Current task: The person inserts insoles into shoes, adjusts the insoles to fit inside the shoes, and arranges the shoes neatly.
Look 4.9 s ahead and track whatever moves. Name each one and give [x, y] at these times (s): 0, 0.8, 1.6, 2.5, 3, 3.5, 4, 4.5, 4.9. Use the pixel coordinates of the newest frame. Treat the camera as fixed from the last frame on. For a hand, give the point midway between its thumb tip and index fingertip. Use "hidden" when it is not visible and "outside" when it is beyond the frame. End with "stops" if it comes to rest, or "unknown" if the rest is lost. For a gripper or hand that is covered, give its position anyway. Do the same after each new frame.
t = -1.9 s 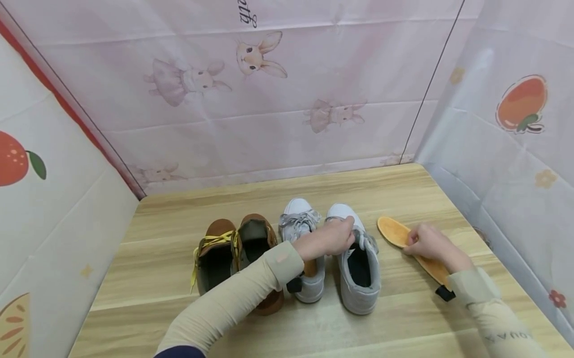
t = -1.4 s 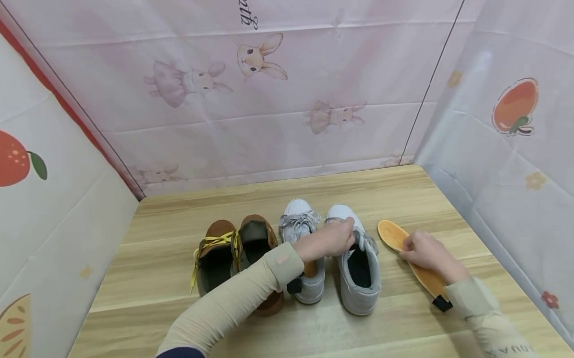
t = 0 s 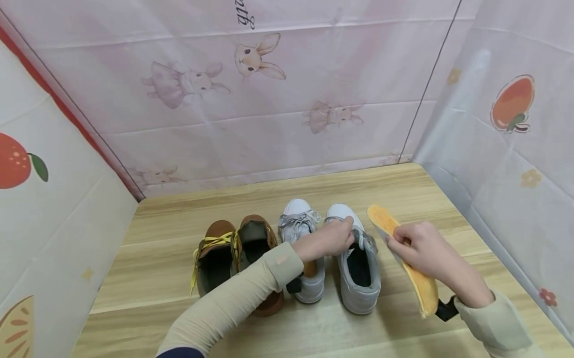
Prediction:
orange insole: [409, 261] [413, 305] [416, 300] [401, 310] [384, 308] [374, 295] [367, 281] [363, 271] [356, 260]
right hand: [391, 245] [382, 280] [386, 276] [364, 278] [358, 276] [353, 266] [356, 292] [360, 286] [358, 275]

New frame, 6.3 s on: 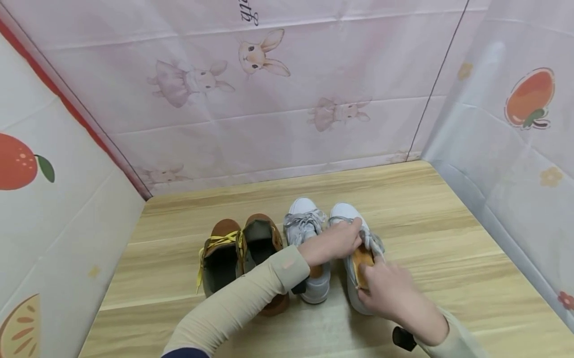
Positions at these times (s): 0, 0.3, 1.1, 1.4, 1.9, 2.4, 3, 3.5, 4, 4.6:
right hand: [357, 283] [360, 279] [353, 261] [359, 271] [368, 279] [365, 276] [362, 272] stops

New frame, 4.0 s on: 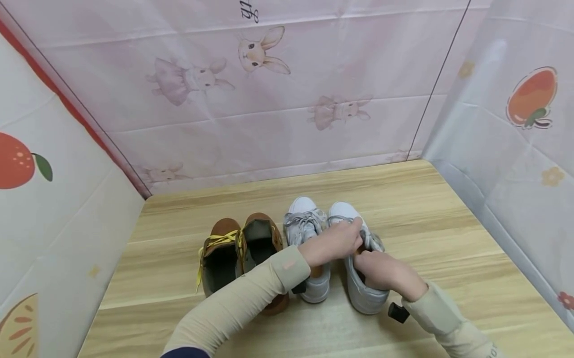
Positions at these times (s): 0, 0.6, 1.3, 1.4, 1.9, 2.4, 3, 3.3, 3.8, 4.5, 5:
white sneaker: [357, 257] [359, 258] [359, 255] [357, 255] [356, 252] [348, 245] [344, 241] [344, 240] [342, 237] [353, 224] [354, 224]
white sneaker: [307, 247] [307, 247] [307, 247] [307, 247] [307, 247] [307, 247] [307, 248] [308, 248] [307, 246] [321, 233] [321, 231]
brown shoe with yellow laces: [222, 263] [222, 263] [222, 263] [222, 263] [222, 265] [223, 263] [223, 263] [223, 262] [225, 260] [244, 241] [247, 241]
brown shoe with olive tongue: [263, 257] [263, 257] [263, 257] [263, 257] [263, 257] [264, 263] [265, 263] [265, 262] [265, 260] [281, 242] [282, 241]
left hand: [355, 235] [353, 242] [303, 265] [278, 261] [236, 270] [244, 267] [245, 272] [243, 270] [243, 265] [260, 244] [266, 241]
right hand: [363, 274] [360, 273] [352, 264] [349, 265] [349, 261] [338, 251] [324, 256] [327, 255] [326, 246] [339, 233] [339, 240]

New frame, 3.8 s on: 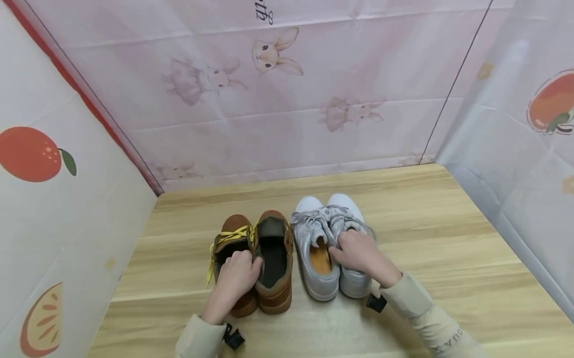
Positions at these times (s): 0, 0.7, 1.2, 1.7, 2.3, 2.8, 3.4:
white sneaker: [351, 241] [362, 228] stops
white sneaker: [315, 248] [329, 235] stops
brown shoe with yellow laces: [234, 259] [253, 240] stops
brown shoe with olive tongue: [274, 261] [289, 244] stops
left hand: [252, 264] [269, 244] stops
right hand: [334, 249] [348, 236] [347, 243] stops

